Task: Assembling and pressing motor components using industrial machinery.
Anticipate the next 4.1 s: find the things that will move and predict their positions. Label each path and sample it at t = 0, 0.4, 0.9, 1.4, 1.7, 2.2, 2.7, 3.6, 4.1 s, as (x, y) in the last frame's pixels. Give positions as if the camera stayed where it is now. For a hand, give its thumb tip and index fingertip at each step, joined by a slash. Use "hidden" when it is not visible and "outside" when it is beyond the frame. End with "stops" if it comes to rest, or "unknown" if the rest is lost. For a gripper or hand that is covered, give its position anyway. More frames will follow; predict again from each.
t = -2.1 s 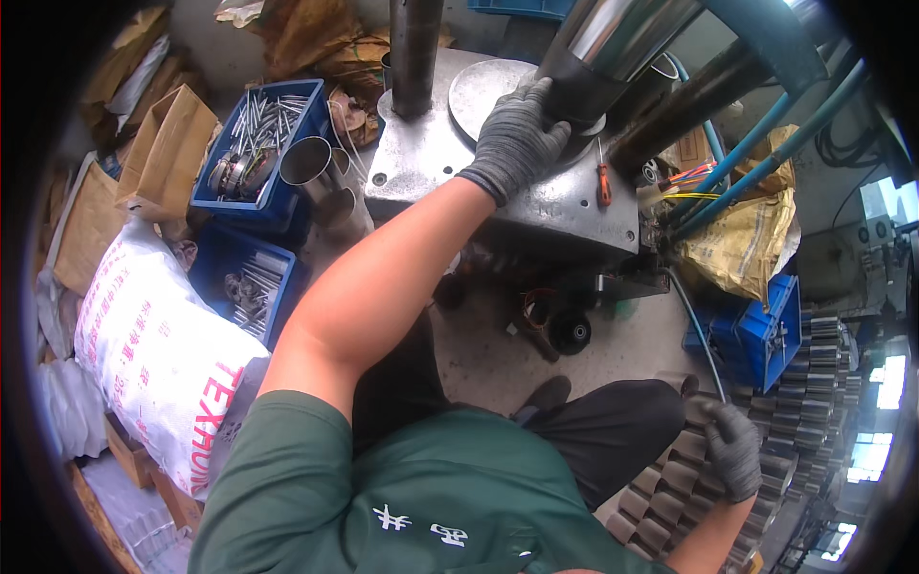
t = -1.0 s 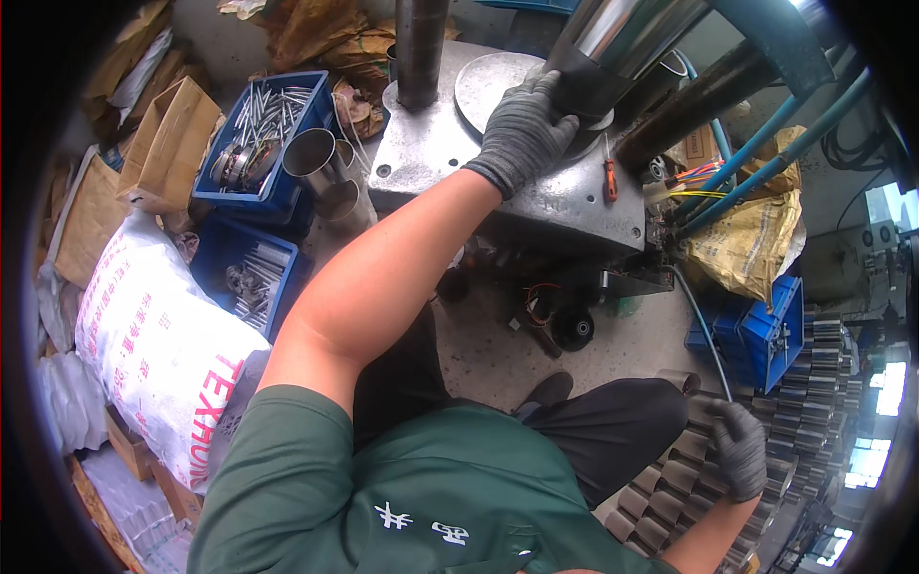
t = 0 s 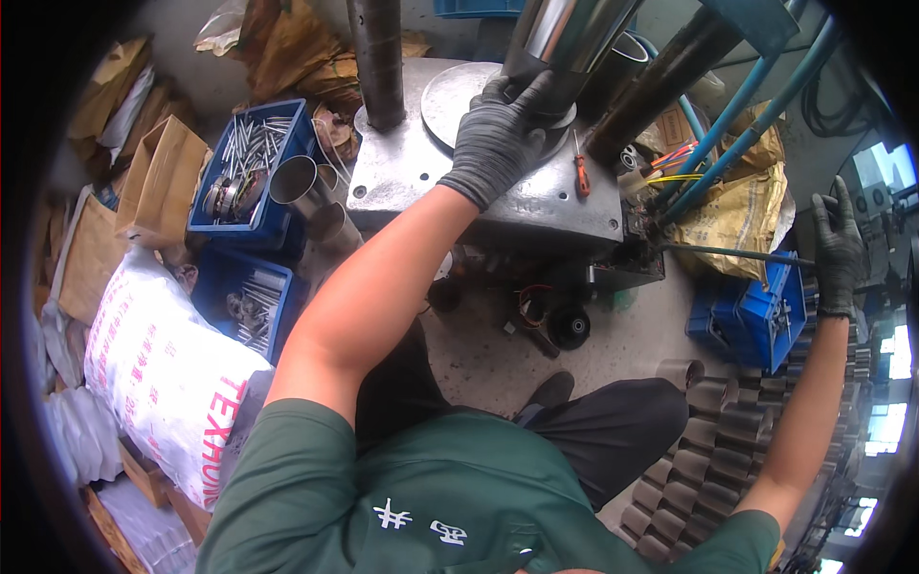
press control lever with ball knob: (747, 254) (750, 255) (747, 254) (735, 246) (744, 265) (714, 312) stops
shiny steel motor housing: (574, 29) (574, 29) (574, 29) (574, 29) (574, 29) (574, 29) (584, 11) (624, 149) (487, 264)
dull grey metal sleeve: (546, 82) (549, 83) (539, 81) (539, 81) (539, 81) (539, 81) (539, 81) (517, 146) (421, 175)
left hand: (535, 130)/(545, 73) (532, 130)/(546, 75) (496, 162)/(499, 142) (483, 182)/(486, 173) (480, 192)/(492, 185) (529, 308)/(552, 289) (580, 205)/(583, 194) (482, 120)/(501, 122) (447, 109)/(427, 83)
right hand: (819, 202)/(831, 180) (828, 205)/(831, 187) (817, 201)/(826, 191) (801, 187)/(810, 182) (815, 228)/(820, 221) (756, 328)/(765, 300) outside (630, 180)/(618, 162) (516, 291)/(493, 249)

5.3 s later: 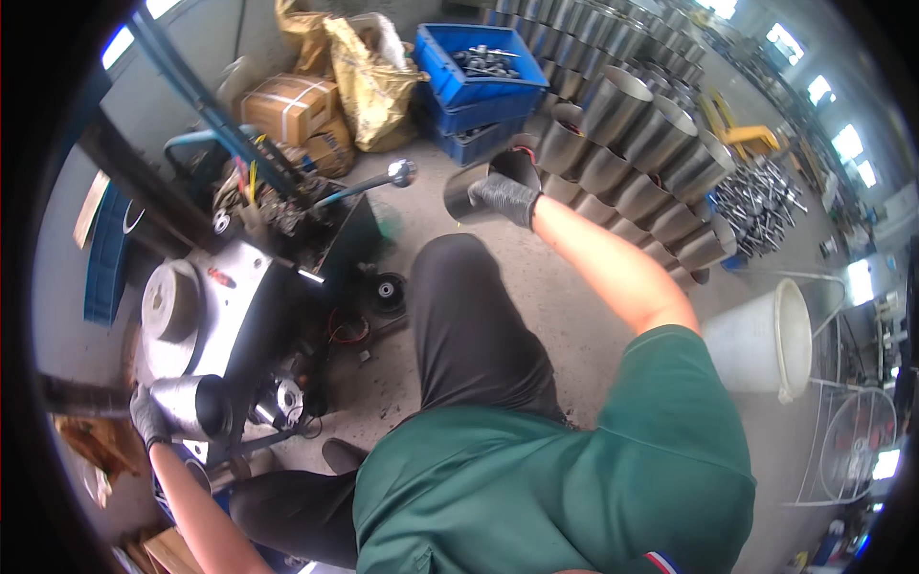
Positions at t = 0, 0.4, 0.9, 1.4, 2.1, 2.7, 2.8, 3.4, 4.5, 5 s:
shiny steel motor housing: (485, 189) (550, 313) (538, 316) (532, 314) (535, 309) (535, 323) (533, 314) (726, 233) hidden hidden
dull grey metal sleeve: (189, 406) (186, 408) (175, 407) (172, 412) (171, 409) (173, 404) (168, 412) (184, 401) (208, 370) (194, 384)
left hand: (140, 381)/(150, 383) (139, 377)/(150, 379) (136, 371)/(148, 376) (132, 375)/(142, 378) (131, 371)/(140, 373) (135, 370)/(144, 372) (128, 375)/(137, 376) (136, 369)/(140, 369) (157, 391)/(140, 381) (156, 398)/(170, 382)
right hand: (474, 201)/(477, 201) (527, 321)/(529, 322) (559, 295)/(573, 292) (547, 304)/(544, 276) (546, 292)/(536, 274) (543, 328)/(541, 323) (538, 322)/(534, 322) (729, 245)/(724, 246) (282, 375)/(282, 361) (179, 371)/(184, 378)

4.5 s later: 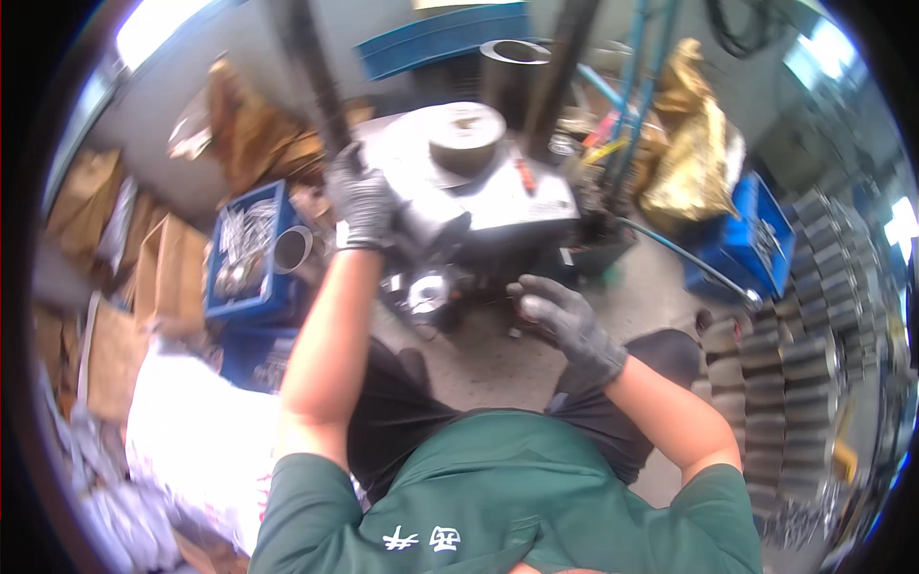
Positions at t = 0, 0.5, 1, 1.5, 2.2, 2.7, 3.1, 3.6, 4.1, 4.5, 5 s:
dull grey metal sleeve: (421, 212) (410, 209) (493, 99) (464, 95) (451, 109) (439, 122) (456, 116) stops
motor stator with coloured wires: (530, 304) (530, 304) (530, 304) (530, 304) (527, 309) (543, 297) (550, 272) (549, 215) (512, 195) (517, 189) (482, 187)
left hand: (365, 172)/(359, 148) (375, 177)/(391, 182) (449, 109)/(524, 115) (460, 119)/(465, 128) (438, 126)/(455, 133) (467, 131)/(471, 144) (480, 151)/(483, 154) (531, 223)/(522, 195) (493, 200)/(496, 184) (494, 188)/(487, 182) (477, 192)/(477, 181)
right hand: (530, 298)/(520, 285) (439, 192)/(415, 196) (474, 126)/(475, 101) (424, 70)/(451, 66) (511, 329)/(519, 313) (522, 312)/(520, 291) (565, 240)/(555, 243) (591, 184)/(575, 173) (569, 173)/(558, 158) (549, 183)/(542, 162) (556, 173)/(555, 140)

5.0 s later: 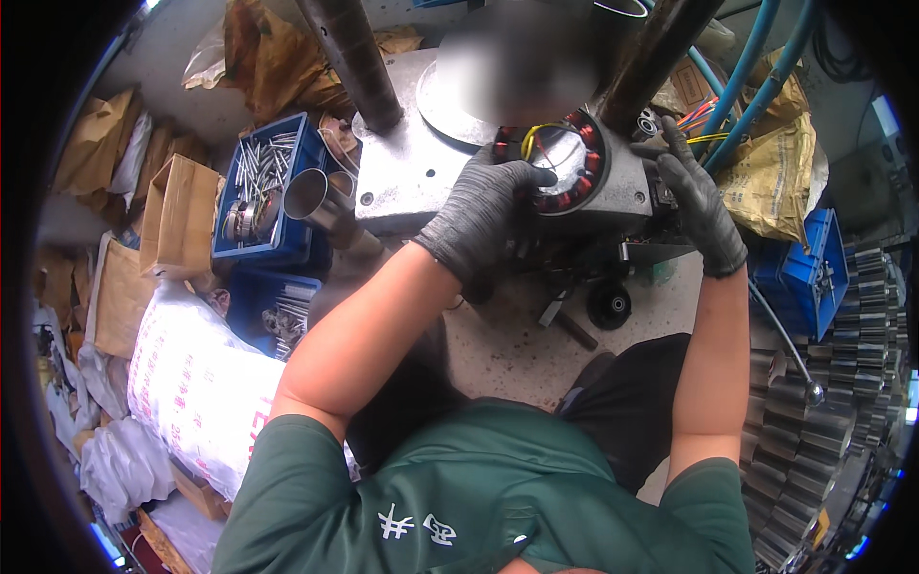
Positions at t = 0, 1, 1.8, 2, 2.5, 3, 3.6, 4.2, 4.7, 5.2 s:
motor stator with coloured wires: (553, 161) (527, 148) (583, 199) (581, 201) (579, 204) (573, 197) (592, 234) (589, 225) (572, 207) (571, 217)
orange-handled screwdriver: hidden (673, 183) (675, 206) (677, 200) (677, 203) (669, 211) (705, 217) (722, 221) (695, 226) (686, 239)
left hand: (547, 169)/(547, 150) (509, 157)/(533, 166) (576, 223)/(596, 200) (573, 225)/(593, 200) (574, 229)/(593, 197) (568, 220)/(583, 192) (561, 228)/(564, 192) (564, 229)/(563, 176) (552, 206)/(546, 163) (556, 210)/(544, 169)
right hand: (653, 166)/(654, 119) (644, 194)/(655, 160) (638, 196)/(656, 166) (652, 186)/(658, 167) (648, 191)/(661, 171) (639, 196)/(654, 170) (733, 167)/(732, 166) (768, 195)/(748, 178) (709, 229)/(723, 199) (686, 242)/(707, 214)

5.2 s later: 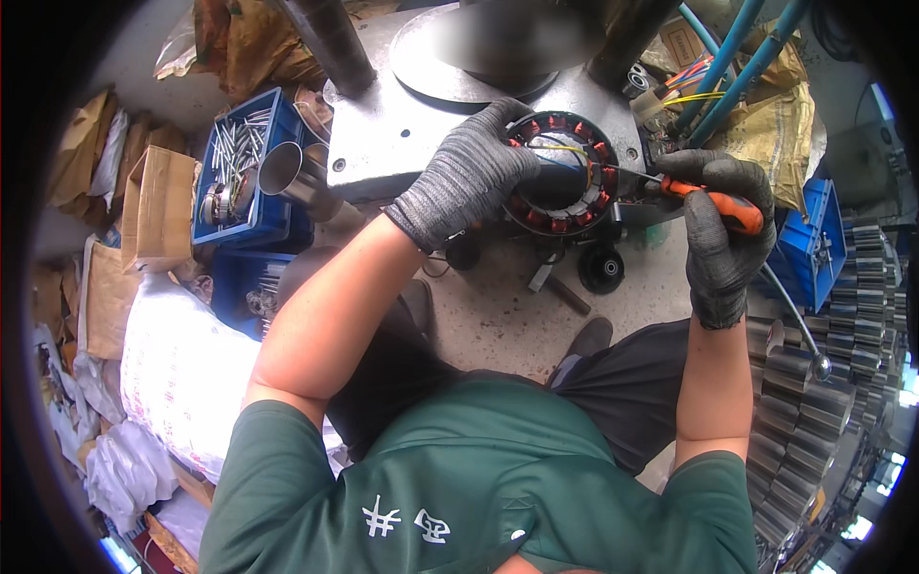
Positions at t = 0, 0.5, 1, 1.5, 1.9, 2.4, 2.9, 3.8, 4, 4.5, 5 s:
motor stator with coloured wires: (559, 174) (553, 184) (521, 102) (524, 141) (521, 144) (518, 148) (545, 135) (547, 146) (544, 148) (532, 138) (526, 135)
orange-handled screwdriver: (689, 191) (676, 201) (684, 174) (661, 171) (627, 178) (569, 200) (632, 171) (650, 198) (654, 181) (670, 201) (630, 183)
left hand: (541, 164)/(528, 123) (532, 179)/(529, 124) (498, 115)/(503, 55) (527, 179)/(527, 114) (487, 106)/(490, 60) (501, 129)/(483, 103) (524, 135)/(518, 109) (531, 159)/(520, 122) (526, 157)/(517, 119) (517, 153)/(505, 117) (509, 141)/(502, 107)
right hand: (688, 196)/(710, 165) (664, 207)/(675, 179) (687, 181)/(692, 155) (652, 172)/(656, 155) (617, 173)/(619, 168) (563, 194)/(564, 194) (640, 167)/(633, 154) (642, 190)/(648, 173) (658, 173)/(645, 169) (649, 202)/(668, 175) (606, 183)/(619, 164)

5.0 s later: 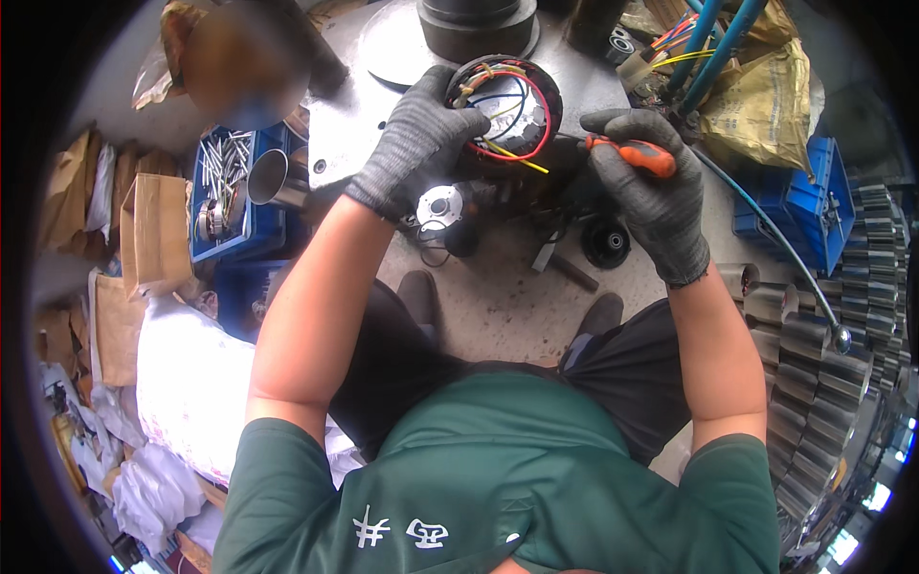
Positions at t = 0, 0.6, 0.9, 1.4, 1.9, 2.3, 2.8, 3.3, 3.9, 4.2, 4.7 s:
motor stator with coloured wires: (505, 110) (494, 92) (493, 96) (492, 99) (501, 96) (489, 97) (510, 141) (513, 146) (507, 139) (505, 139) (513, 123)
orange-handled screwdriver: (620, 149) (566, 180) (567, 193) (573, 164) (567, 155) (631, 136) (638, 195) (613, 223) (641, 217) (631, 216) (645, 227)
left hand: (487, 119)/(478, 86) (469, 96)/(459, 69) (462, 97)/(450, 68) (464, 99)/(454, 71) (477, 93)/(473, 54) (461, 98)/(456, 66) (487, 140)/(492, 103) (505, 139)/(501, 101) (483, 138)/(489, 100) (485, 134)/(488, 100) (484, 133)/(484, 85)
right hand: (594, 152)/(605, 130) (551, 172)/(545, 148) (554, 190)/(546, 168) (558, 169)/(559, 143) (553, 159)/(549, 135) (608, 140)/(605, 129) (616, 199)/(629, 173) (587, 227)/(600, 201) (612, 216)/(634, 193) (607, 216)/(628, 196) (618, 211)/(644, 209)

